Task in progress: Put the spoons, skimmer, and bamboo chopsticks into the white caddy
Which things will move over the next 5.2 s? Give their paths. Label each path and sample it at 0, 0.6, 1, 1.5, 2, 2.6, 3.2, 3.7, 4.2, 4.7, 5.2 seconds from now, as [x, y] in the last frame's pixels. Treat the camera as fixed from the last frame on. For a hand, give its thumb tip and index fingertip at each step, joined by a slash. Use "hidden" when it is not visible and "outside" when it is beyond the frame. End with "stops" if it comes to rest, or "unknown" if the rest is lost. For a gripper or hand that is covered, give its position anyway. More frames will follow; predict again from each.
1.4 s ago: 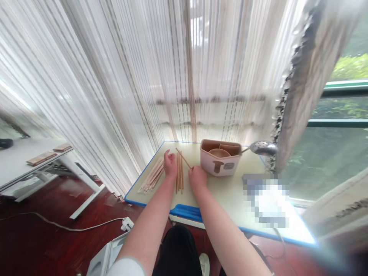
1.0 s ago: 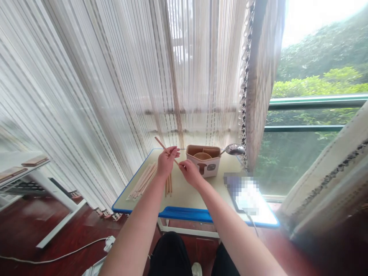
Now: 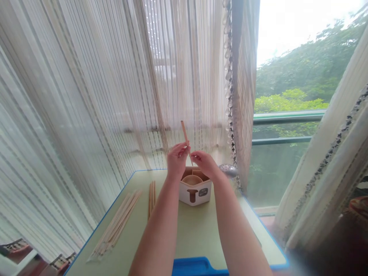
brown bamboo chopstick: [187, 143] [190, 144] [191, 149] [195, 155] [191, 158] [197, 156] [199, 158] [194, 159] [188, 161] stops
left hand: [190, 147]/[190, 142] [192, 149]/[192, 146] [193, 154]/[192, 152] [194, 157]/[196, 156] [191, 160]/[192, 159] [186, 158]/[183, 157] [173, 171]/[170, 169] [178, 176]/[174, 172] [166, 176]/[164, 174] [144, 196]/[145, 192] [146, 196]/[148, 191]
right hand: [193, 158]/[190, 158] [195, 159]/[194, 161] [194, 160]/[193, 163] [194, 166]/[195, 167] [196, 156]/[195, 157] [202, 154]/[201, 153] [200, 149]/[199, 146] [193, 152]/[191, 152] [191, 152]/[191, 148] [154, 201]/[151, 198] [159, 209]/[158, 210]

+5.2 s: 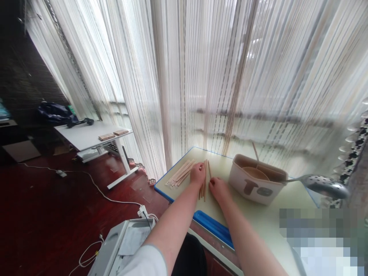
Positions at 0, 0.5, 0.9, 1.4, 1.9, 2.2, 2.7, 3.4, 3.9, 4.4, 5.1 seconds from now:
brown bamboo chopstick: [255, 153] [255, 153] [255, 153] [255, 153] [255, 153] [256, 153] [257, 154] [258, 156] [264, 154] stops
brown bamboo chopstick: [210, 174] [221, 170] [214, 160] [215, 157] [208, 156] [267, 125] [273, 141] [266, 154] stops
left hand: [203, 167]/[205, 165] [200, 164]/[201, 164] [198, 162]/[200, 165] [205, 164]/[205, 166] [214, 158]/[217, 157] [258, 140]/[259, 136] [270, 149]/[271, 145] [258, 146]/[257, 139] [266, 147]/[268, 146] [265, 153]/[266, 152] [266, 156]/[267, 155]
right hand: [212, 182]/[210, 182] [223, 183]/[218, 181] [216, 175]/[212, 173] [218, 171]/[215, 170] [227, 168]/[223, 163] [263, 150]/[259, 147] [271, 158]/[266, 157] [268, 165]/[265, 161] [266, 165]/[261, 163] [263, 166]/[259, 164] [262, 166]/[259, 164]

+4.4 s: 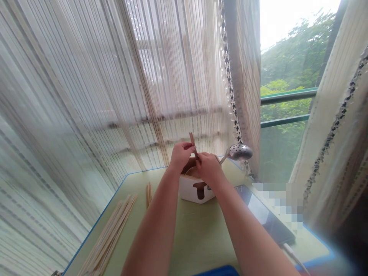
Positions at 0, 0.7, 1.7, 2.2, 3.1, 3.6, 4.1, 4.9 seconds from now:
brown bamboo chopstick: [150, 193] [150, 193] [153, 201] [154, 204] [146, 189] [144, 173] [205, 124] [195, 132]
left hand: [195, 146]/[196, 145] [197, 149]/[197, 147] [144, 189]/[143, 180] [146, 190]/[145, 183] [144, 181]/[147, 181] [144, 168]/[145, 165] [207, 126]/[206, 122] [193, 133]/[193, 128]

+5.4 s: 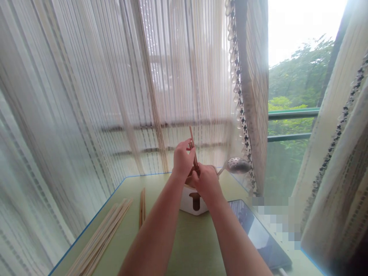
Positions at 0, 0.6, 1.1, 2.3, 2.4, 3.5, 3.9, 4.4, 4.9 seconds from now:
brown bamboo chopstick: [194, 148] [196, 158] stops
brown bamboo chopstick: [144, 206] [144, 206] hidden [158, 211] [157, 212] [195, 138] [194, 140] [202, 139] [197, 140]
left hand: [194, 147]/[193, 139] [193, 148]/[190, 137] [163, 149]/[162, 138] [151, 193]/[149, 189] [151, 192]/[150, 189] [196, 136]/[192, 131] [197, 138]/[194, 135] [205, 141]/[203, 136] [198, 141]/[197, 137]
right hand: [197, 171]/[196, 171] [197, 171]/[195, 171] [164, 198]/[158, 191] [159, 222]/[165, 226] [158, 222]/[164, 226] [205, 166]/[205, 159] [205, 165]/[203, 161] [206, 164]/[204, 161] [205, 167]/[202, 163]

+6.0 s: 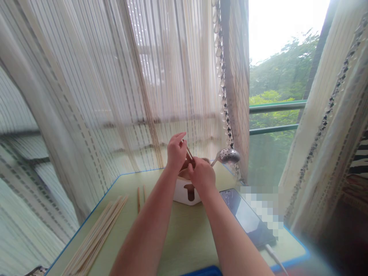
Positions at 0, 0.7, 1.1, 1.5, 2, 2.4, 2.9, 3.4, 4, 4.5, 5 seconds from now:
brown bamboo chopstick: [144, 195] [144, 195] [144, 195] hidden hidden hidden [145, 224] [156, 215] [136, 196] [134, 191] [179, 129]
left hand: [186, 140]/[186, 132] [192, 142]/[192, 142] [193, 144]/[191, 144] [194, 149]/[192, 146] [194, 150]/[191, 145] [163, 134]/[160, 127] [136, 194]/[137, 187] [138, 189]/[137, 190] [128, 187]/[131, 185] [128, 183]/[129, 182] [177, 124]/[175, 120]
right hand: [193, 164]/[193, 164] [194, 163]/[192, 161] [192, 163]/[191, 163] [193, 162]/[192, 163] [194, 162]/[192, 163] [185, 164]/[181, 160] [146, 224]/[146, 221] [156, 216]/[161, 217] [153, 207]/[157, 211] [154, 202]/[154, 202] [188, 165]/[185, 157]

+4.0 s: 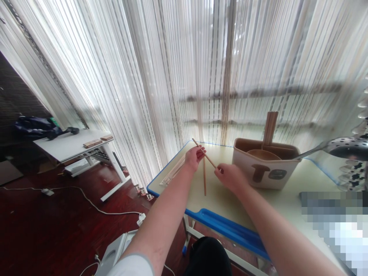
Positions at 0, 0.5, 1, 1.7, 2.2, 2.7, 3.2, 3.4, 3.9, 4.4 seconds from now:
brown bamboo chopstick: [205, 156] [205, 151] [276, 96] [295, 103] [289, 105] [292, 103] [283, 105] [277, 113] [275, 129] [278, 128]
left hand: [200, 147]/[201, 147] [202, 144]/[201, 144] [282, 88]/[277, 85] [301, 96]/[298, 90] [295, 99]/[291, 95] [300, 98]/[299, 92] [289, 103]/[288, 97] [280, 110]/[275, 99] [279, 118]/[280, 108] [282, 117]/[277, 114]
right hand: [217, 169]/[219, 174] [219, 165]/[218, 166] [271, 142]/[268, 134] [289, 142]/[283, 137] [290, 144]/[281, 137] [287, 144]/[278, 136] [280, 146]/[273, 138] [277, 147]/[269, 141] [273, 148]/[266, 145] [273, 147]/[267, 143]

